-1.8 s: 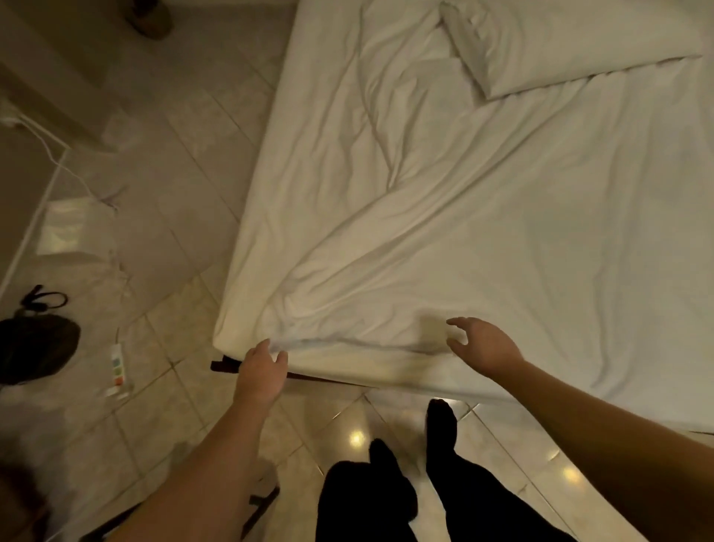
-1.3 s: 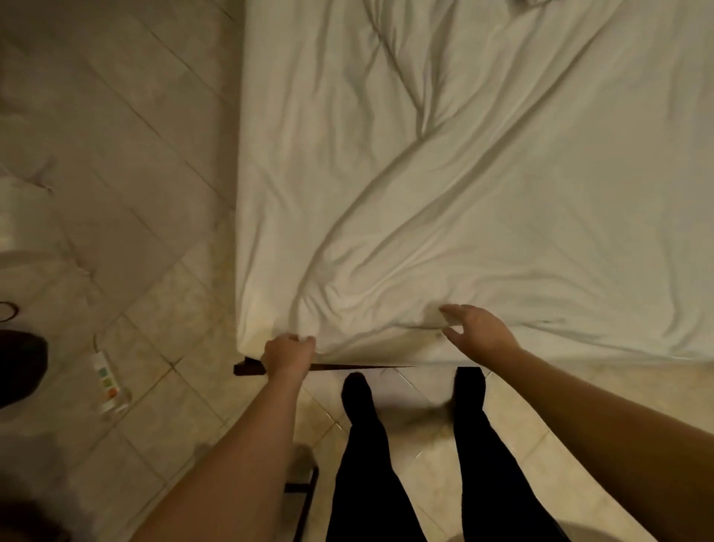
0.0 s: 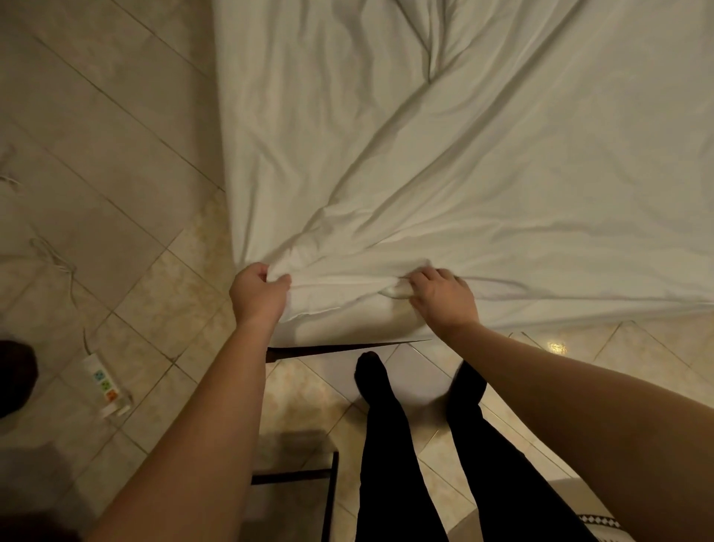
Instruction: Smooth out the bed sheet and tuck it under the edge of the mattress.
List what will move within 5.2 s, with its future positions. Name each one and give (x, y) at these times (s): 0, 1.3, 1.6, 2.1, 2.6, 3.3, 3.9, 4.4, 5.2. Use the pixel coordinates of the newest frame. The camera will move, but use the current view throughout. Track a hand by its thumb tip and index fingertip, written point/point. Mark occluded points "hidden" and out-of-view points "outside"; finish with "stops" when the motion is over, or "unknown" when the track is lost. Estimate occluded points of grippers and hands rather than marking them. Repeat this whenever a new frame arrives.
white bed sheet: (524, 123) (531, 80) (586, 49) stops
left hand: (288, 278)/(282, 280) (308, 312)/(313, 282) (288, 292)/(284, 273) (253, 240)/(230, 198) (135, 83)/(136, 46) outside outside outside outside
right hand: (415, 298)/(414, 282) (394, 311)/(397, 274) (404, 285)/(413, 253) (479, 235)/(491, 192) (411, 165)/(446, 133) (253, 128)/(320, 111) outside outside outside

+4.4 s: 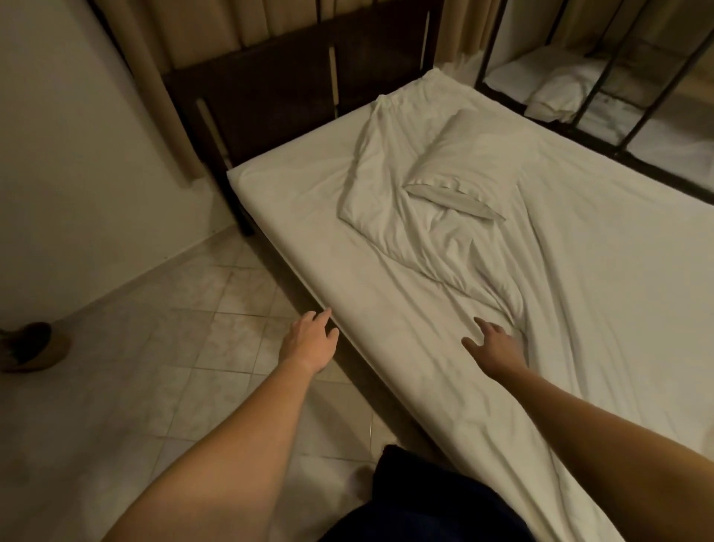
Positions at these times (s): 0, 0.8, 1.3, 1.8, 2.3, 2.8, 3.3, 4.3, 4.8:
white bed sheet: (552, 257) (552, 257) (552, 257) (552, 257) (552, 257) (455, 168) (383, 143) (347, 156) (341, 176)
left hand: (335, 326)/(328, 307) (331, 210)/(329, 201) (309, 174)/(313, 170) (321, 180)/(328, 172) (347, 210)/(365, 194) (336, 181)/(338, 186) (285, 140)/(288, 145) (254, 157)/(256, 164) (271, 162)/(268, 166)
right hand: (464, 340)/(478, 322) (424, 250)/(440, 243) (379, 235)/(401, 233) (365, 224)/(384, 216) (368, 229)/(386, 220) (359, 208)/(359, 208) (303, 163)/(303, 162) (270, 185)/(269, 185) (262, 161)/(276, 167)

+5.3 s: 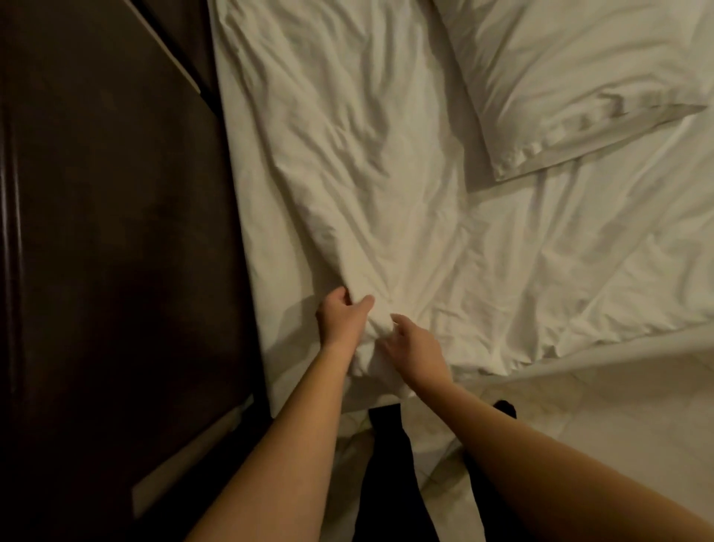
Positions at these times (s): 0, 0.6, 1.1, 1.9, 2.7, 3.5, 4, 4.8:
white bed sheet: (547, 207) (611, 192) (621, 200) (636, 177) (532, 211) (614, 190) (666, 106) (666, 106)
left hand: (377, 300)/(370, 299) (425, 287)/(428, 254) (459, 315)/(444, 255) (370, 312)/(392, 261) (254, 406)/(260, 400) (386, 382)/(379, 371) (512, 366)/(491, 335) outside
right hand: (377, 340)/(386, 322) (478, 276)/(488, 247) (499, 285)/(491, 274) (444, 300)/(445, 311) (324, 406)/(320, 391) (494, 355)/(487, 327) (673, 344)/(657, 309) outside

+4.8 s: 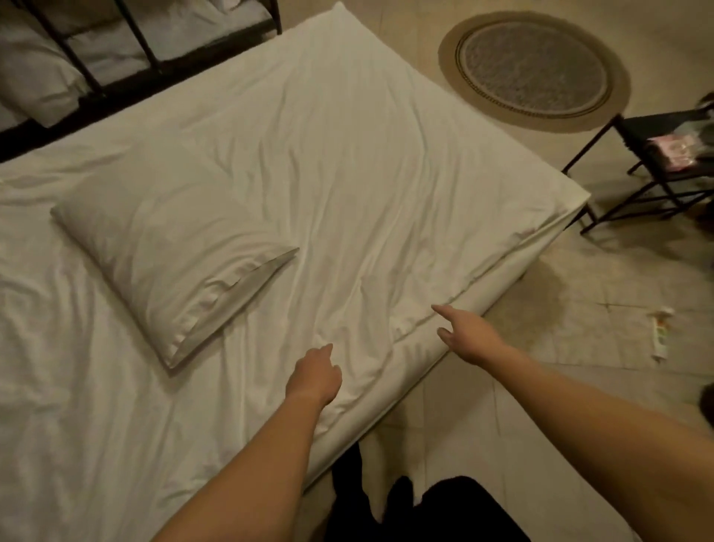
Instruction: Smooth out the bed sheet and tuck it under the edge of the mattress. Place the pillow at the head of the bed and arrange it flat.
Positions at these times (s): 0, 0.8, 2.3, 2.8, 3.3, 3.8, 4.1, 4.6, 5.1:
white bed sheet: (301, 224) (301, 224) (347, 221) (353, 215) (354, 203) (332, 209) (298, 220) stops
left hand: (334, 363)/(327, 342) (459, 274)/(440, 259) (538, 241)/(536, 247) (541, 240)/(529, 241) (545, 241)/(532, 237) (548, 251)/(530, 244) (555, 232)/(529, 228) (562, 220)/(528, 218) (505, 272)/(464, 271)
right hand: (440, 330)/(437, 305) (544, 243)/(530, 221) (603, 183)/(579, 194) (580, 178)/(577, 172) (592, 183)/(598, 181) (581, 191)/(568, 187) (601, 173)/(584, 164) (619, 157)/(600, 145) (555, 173)/(534, 153)

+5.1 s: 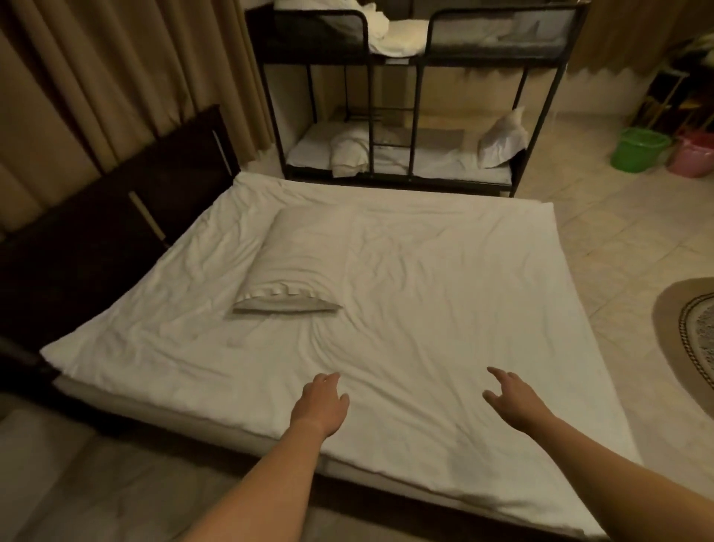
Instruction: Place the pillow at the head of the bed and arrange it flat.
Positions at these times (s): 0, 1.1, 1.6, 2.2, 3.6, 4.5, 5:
white pillow: (301, 257) (301, 257) (301, 257) (301, 257) (302, 262) (244, 254) (192, 245)
left hand: (346, 391)/(336, 371) (176, 322)/(174, 311) (155, 288)/(163, 282) (163, 273)/(172, 268) (287, 254)/(281, 244) (221, 198)/(227, 200) (162, 191)/(169, 189)
right hand: (485, 393)/(493, 369) (285, 307)/(299, 289) (240, 301)/(262, 289) (237, 286)/(258, 275) (297, 250)/(306, 242) (248, 216)/(249, 222) (186, 207)/(190, 210)

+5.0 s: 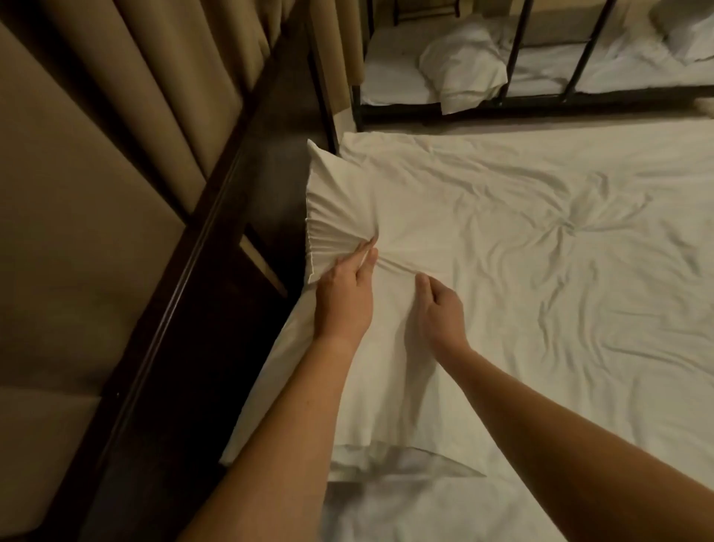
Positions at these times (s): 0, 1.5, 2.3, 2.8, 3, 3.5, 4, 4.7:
white pillow: (368, 318) (327, 285) (327, 285) (327, 285) (327, 285) (327, 285) hidden hidden
left hand: (373, 252)/(374, 239) (396, 338)/(378, 305) outside outside unknown
right hand: (422, 276)/(412, 274) (512, 349)/(525, 324) outside unknown

